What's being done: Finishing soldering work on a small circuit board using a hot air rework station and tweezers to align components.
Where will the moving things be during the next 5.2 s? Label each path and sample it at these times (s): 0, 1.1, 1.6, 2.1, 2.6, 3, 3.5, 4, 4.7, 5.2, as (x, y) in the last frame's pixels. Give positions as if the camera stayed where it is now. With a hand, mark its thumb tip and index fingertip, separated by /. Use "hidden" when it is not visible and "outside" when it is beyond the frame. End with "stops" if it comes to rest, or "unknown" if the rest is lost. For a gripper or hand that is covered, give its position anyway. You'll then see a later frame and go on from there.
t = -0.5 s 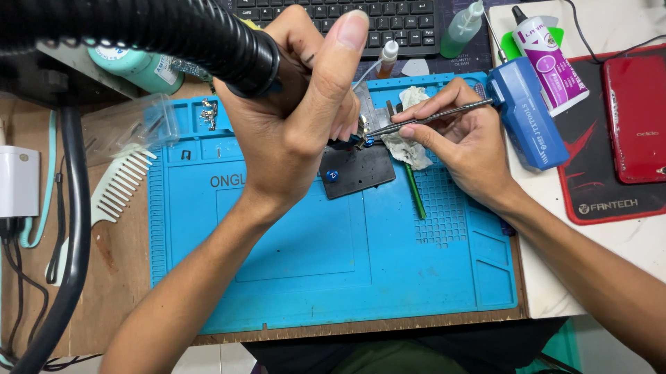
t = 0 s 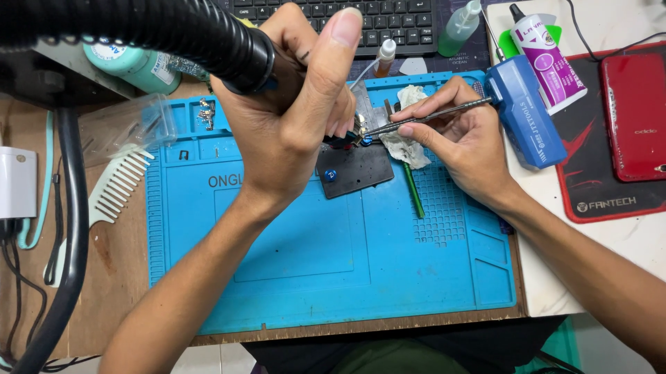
black hot air gun with hose: (289, 83) (288, 82) (288, 82) (289, 81) (288, 83) (269, 92) hidden hidden outside outside
metal tweezers: (427, 117) (427, 116) (426, 117) (427, 116) (426, 116) (434, 113) (449, 171) (149, 277) (199, 273) (270, 242)
left hand: (349, 30)/(308, 91) (348, 31)/(308, 92) (348, 31)/(308, 92) (348, 29)/(306, 91) (348, 29)/(308, 91) (279, 6)/(290, 86) unknown
right hand: (401, 128)/(422, 116) (398, 128)/(417, 118) (399, 128)/(417, 117) (399, 129)/(418, 118) (400, 128)/(421, 117) (415, 117)/(426, 110) (448, 158)/(418, 175) (154, 260)/(118, 264) (226, 270)/(228, 249) (232, 283)/(243, 267)

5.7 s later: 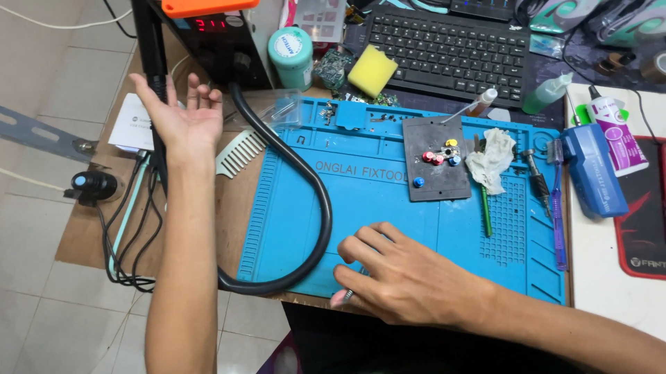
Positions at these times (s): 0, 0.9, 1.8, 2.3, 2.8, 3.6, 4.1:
metal tweezers: (354, 286) (561, 144) (565, 146) (582, 174) stops
crumpled white tissue: (490, 160) (490, 160) (490, 160) (562, 148) (632, 158) (543, 140) (520, 151)
small green dropper bottle: (545, 95) (545, 95) (545, 95) (545, 95) (553, 84) (477, 140) (480, 143)
left hand: (132, 73)/(170, 72) (367, 72)/(373, 72) (506, 57)/(506, 70) (583, 79)/(557, 68) (552, 102)/(559, 76) (497, 151)/(488, 125) (498, 153)/(498, 131)
right hand: (328, 299)/(351, 281) (541, 153)/(544, 146) (487, 167)/(513, 152) (554, 153)/(562, 157) (596, 145)/(626, 149) (543, 145)/(526, 128) (525, 156)/(504, 143)

